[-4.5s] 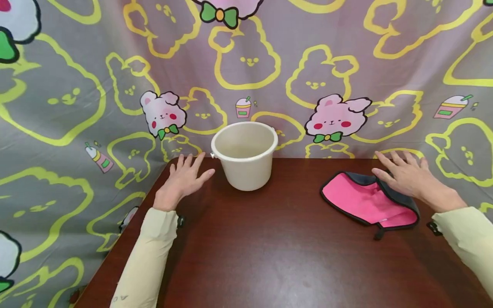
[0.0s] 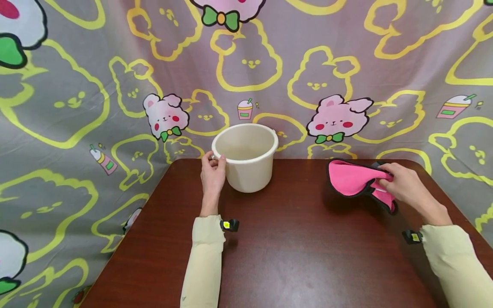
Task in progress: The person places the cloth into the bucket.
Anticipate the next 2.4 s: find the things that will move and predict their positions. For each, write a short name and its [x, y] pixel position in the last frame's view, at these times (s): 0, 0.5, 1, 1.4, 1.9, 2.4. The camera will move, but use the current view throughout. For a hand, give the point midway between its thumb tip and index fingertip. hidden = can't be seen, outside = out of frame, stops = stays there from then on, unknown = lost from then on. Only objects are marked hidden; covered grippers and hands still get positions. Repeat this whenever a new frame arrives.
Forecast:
pink and dark gray cloth: [364, 181] [347, 167] [320, 152] [301, 148] [276, 138] [257, 142]
right hand: [380, 177] [365, 158] [339, 139] [320, 135] [297, 127] [277, 130]

